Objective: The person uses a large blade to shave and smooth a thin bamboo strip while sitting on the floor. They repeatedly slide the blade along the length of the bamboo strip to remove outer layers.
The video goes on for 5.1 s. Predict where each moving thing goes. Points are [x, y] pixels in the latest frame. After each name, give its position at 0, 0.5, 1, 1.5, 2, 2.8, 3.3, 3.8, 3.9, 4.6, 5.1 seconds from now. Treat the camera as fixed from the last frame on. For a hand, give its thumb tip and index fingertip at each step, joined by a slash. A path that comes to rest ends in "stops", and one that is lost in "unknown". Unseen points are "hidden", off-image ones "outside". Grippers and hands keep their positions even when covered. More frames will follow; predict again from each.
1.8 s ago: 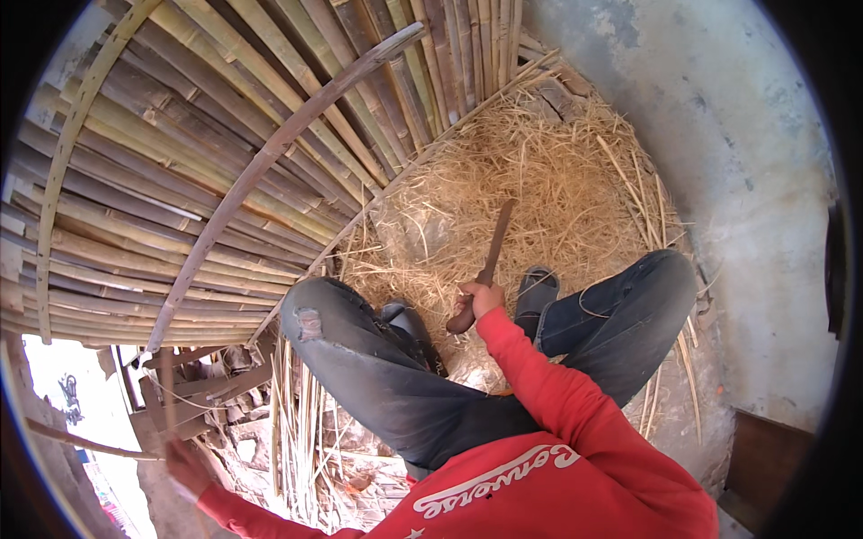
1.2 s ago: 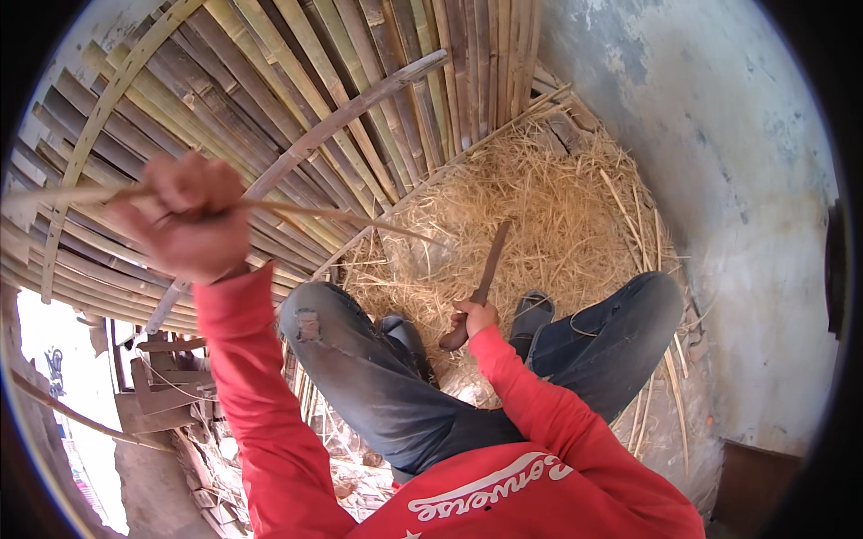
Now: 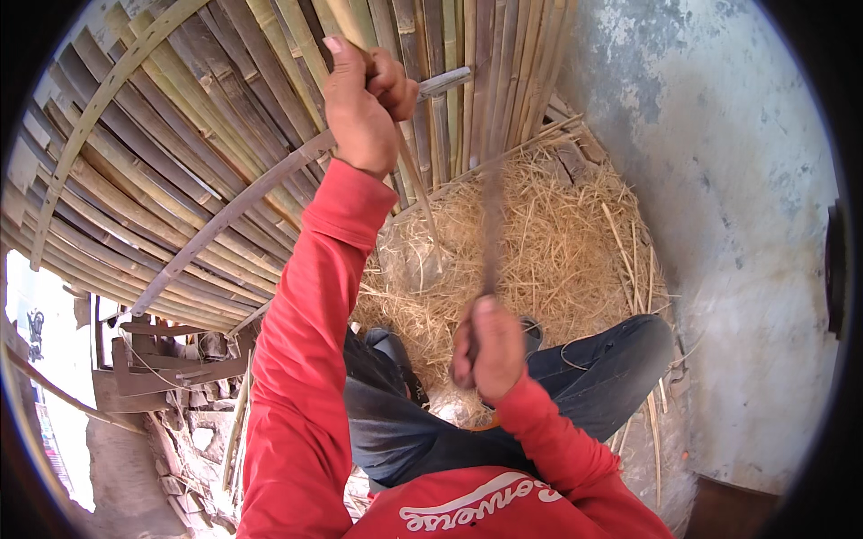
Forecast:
large machete with dark handle: [489, 263] [584, 204] [595, 212] [619, 223] [611, 225] [607, 222] [609, 220] [462, 271] [465, 263] [610, 233] [464, 327]
thin bamboo strip: [403, 148] [394, 153] [412, 156] [422, 153] [433, 152] [430, 146] [403, 153] [438, 144] [448, 144] [403, 118] [442, 129]
left hand: [322, 34]/[363, 94] [321, 38]/[362, 104] [333, 37]/[374, 103] [340, 31]/[383, 94] [373, 24]/[406, 91] [354, 30]/[392, 97] [305, 57]/[351, 110] [368, 30]/[400, 99] [385, 23]/[411, 92] [331, 18]/[365, 65] [409, 15]/[424, 80]
right hand: [488, 295]/[463, 321] [573, 270]/[525, 292] [556, 291]/[522, 309] [595, 305]/[555, 318] [572, 310]/[536, 325] [575, 299]/[540, 321] [551, 321]/[534, 335] [474, 351]/[475, 368] [471, 341]/[470, 364] [603, 288]/[591, 303] [455, 345]/[455, 361]

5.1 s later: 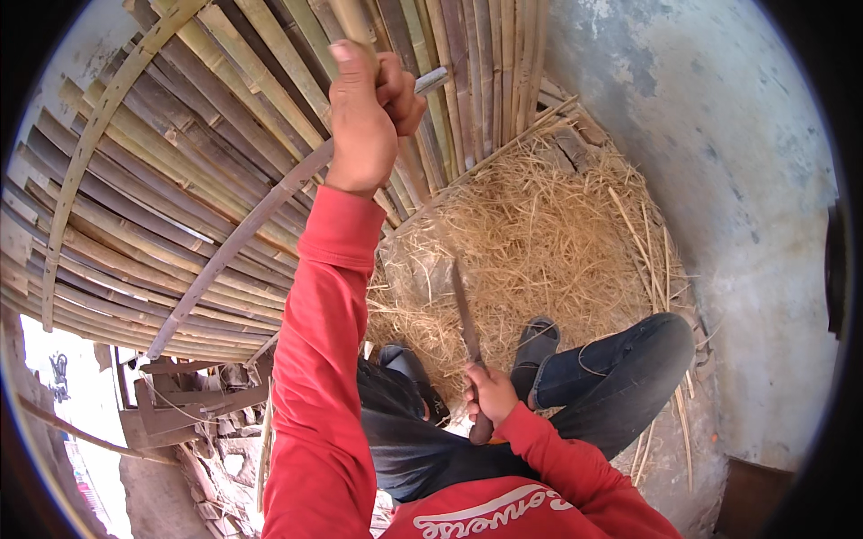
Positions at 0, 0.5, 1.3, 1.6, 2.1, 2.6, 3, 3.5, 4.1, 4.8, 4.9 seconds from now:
large machete with dark handle: [472, 344] [575, 244] [465, 296] [566, 229] [564, 257] [515, 313] [476, 321] [524, 262] [517, 258] [494, 333] [524, 298]
thin bamboo strip: [405, 155] [411, 163] [410, 178] [432, 174] [437, 184] [445, 181] [445, 203] [417, 110] [388, 140] [383, 150] [377, 145]
left hand: [339, 35]/[378, 101] [300, 46]/[353, 106] [313, 45]/[361, 114] [330, 39]/[385, 111] [340, 32]/[390, 104] [346, 33]/[398, 106] [390, 30]/[426, 112] [418, 113]/[445, 160] [376, 151]/[407, 201] [368, 153]/[403, 204] [363, 154]/[400, 202]
right hand: [465, 363]/[467, 379] [535, 317]/[528, 320] [480, 364]/[484, 368] [527, 330]/[523, 340] [527, 343]/[524, 352] [508, 363]/[505, 375] [478, 365]/[480, 372] [512, 315]/[512, 330] [498, 336]/[496, 344] [496, 380]/[499, 388] [512, 367]/[513, 375]

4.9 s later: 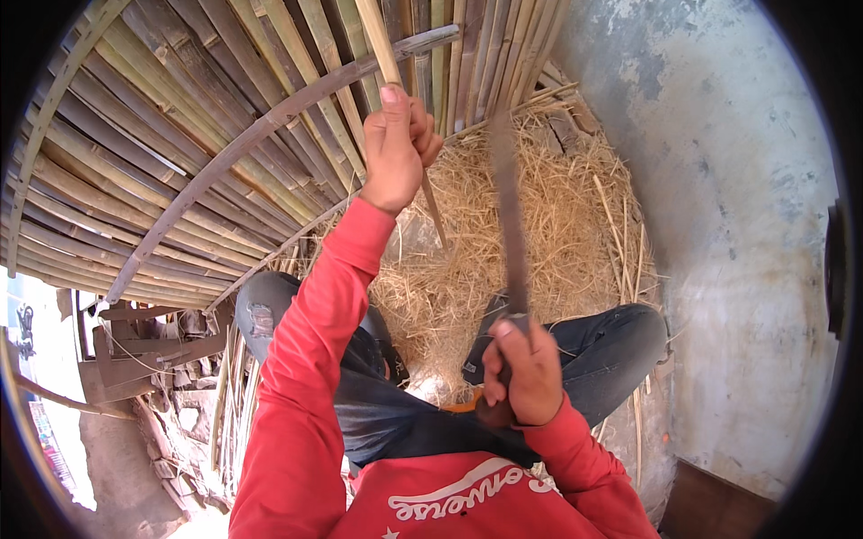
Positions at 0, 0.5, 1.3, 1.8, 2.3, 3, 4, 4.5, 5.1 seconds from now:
large machete with dark handle: [515, 263] [499, 274] [460, 299] [464, 298] [568, 205] [537, 197] [451, 308] [439, 283] [443, 281]
thin bamboo strip: [391, 78] [383, 74] [391, 75] [391, 77] [378, 78] [378, 82] [368, 94] stops
left hand: [376, 84]/[402, 142] [373, 78]/[398, 134] [379, 83]/[404, 133] [389, 83]/[410, 134] [374, 85]/[397, 134] [380, 88]/[401, 140] [373, 100]/[399, 149] stops
right hand: [495, 331]/[494, 340] [488, 332]/[485, 343] [464, 341]/[469, 344] [455, 342]/[462, 341] [506, 301]/[503, 303] [491, 274]/[490, 281] [434, 333]/[435, 340] [421, 311]/[426, 319] [427, 294]/[427, 304]

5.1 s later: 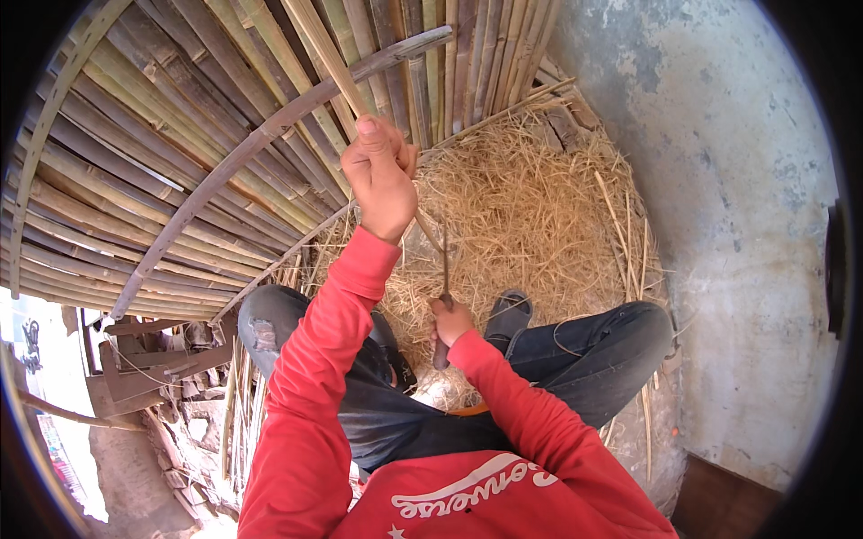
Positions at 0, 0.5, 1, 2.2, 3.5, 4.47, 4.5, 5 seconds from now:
large machete with dark handle: [446, 286] [439, 252] [446, 247] [443, 239] [439, 259] [444, 238] [442, 238] [438, 264]
thin bamboo strip: [360, 109] [374, 106] [405, 113] [401, 107] [382, 101] [339, 99] [342, 99] [362, 103]
left hand: [357, 115]/[386, 163] [358, 114]/[390, 161] [382, 120]/[415, 172] [378, 105]/[408, 166] [365, 106]/[393, 158] [324, 105]/[366, 150] [326, 106]/[369, 151] [346, 112]/[384, 156]
right hand: [431, 299]/[431, 309] [421, 279]/[426, 286] [423, 276]/[433, 282] [417, 274]/[424, 276] [422, 289]/[432, 292] [421, 287]/[424, 293] [419, 286]/[423, 291] [418, 297]/[420, 300]

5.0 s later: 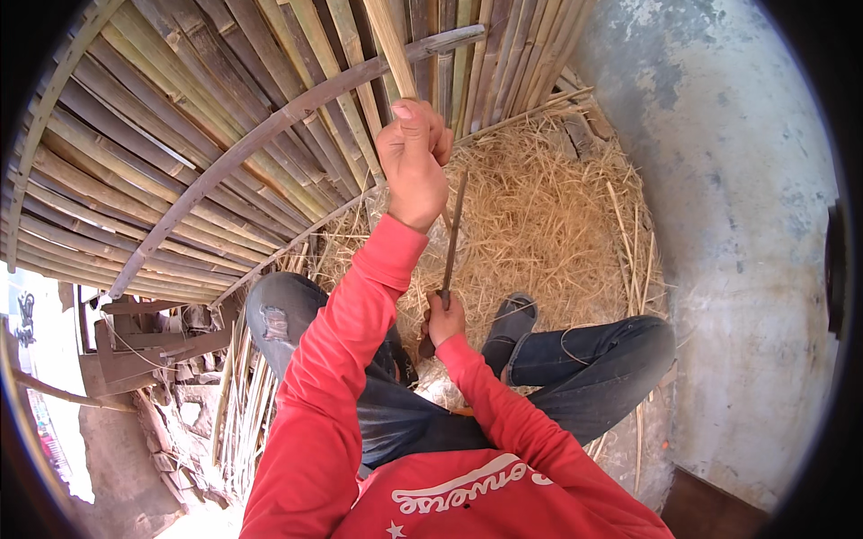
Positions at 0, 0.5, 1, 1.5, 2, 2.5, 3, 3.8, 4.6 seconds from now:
large machete with dark handle: [450, 263] [441, 255] [440, 266] [436, 266] [449, 282] [472, 275] [525, 257] [615, 308] [582, 350]
thin bamboo strip: [407, 92] [359, 84] [343, 79] [354, 79] [374, 76] [389, 117] [442, 127] [439, 367] [496, 364]
left hand: [392, 99]/[421, 149] [348, 91]/[385, 139] [334, 87]/[371, 131] [343, 85]/[378, 134] [361, 84]/[397, 130] [393, 125]/[420, 150] [456, 156]/[464, 151] [413, 373]/[435, 342] [478, 385]/[478, 375]
right hand: [429, 294]/[430, 298] [421, 301]/[424, 306] [420, 300]/[422, 306] [415, 297]/[417, 301] [431, 306]/[435, 309] [460, 302]/[460, 298] [504, 302]/[504, 294] [580, 374]/[593, 339] [577, 369]/[595, 345]

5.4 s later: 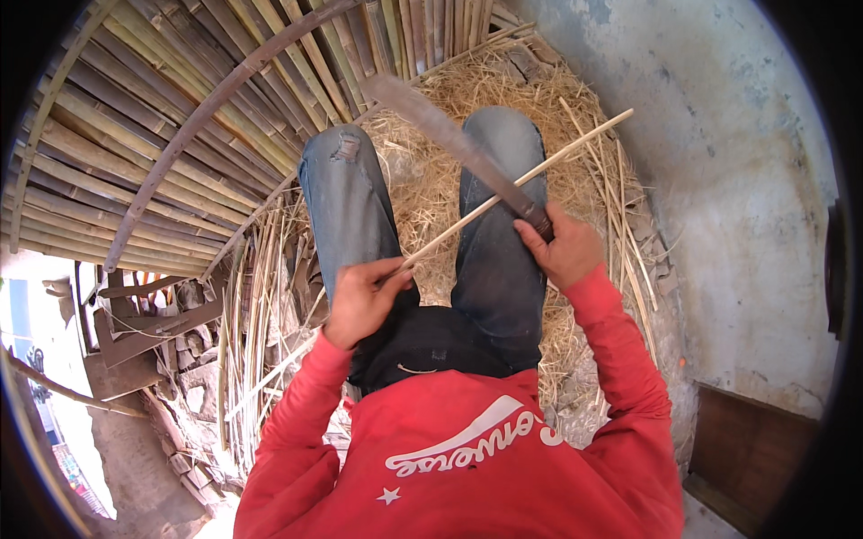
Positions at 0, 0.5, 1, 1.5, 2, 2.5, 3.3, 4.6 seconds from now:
large machete with dark handle: [472, 158] [468, 164] [453, 179] [466, 155] [493, 128] [487, 122] [451, 169] [624, 90]
thin bamboo strip: [429, 248] [424, 250] [423, 246] [409, 255] [402, 259] [406, 268] [402, 266] [395, 264]
left hand: [407, 273]/[409, 265] [403, 276]/[402, 265] [401, 272]/[403, 257] [375, 292]/[383, 268] [368, 301]/[373, 284] [386, 298]/[384, 283] [378, 299]/[376, 284] [367, 296]/[367, 282]
right hand: [518, 225]/[550, 227] [532, 230]/[560, 223] [521, 232]/[549, 226] [527, 215]/[558, 213] [545, 195]/[568, 197] [533, 195]/[562, 200] [527, 218]/[556, 203] [625, 131]/[632, 155]

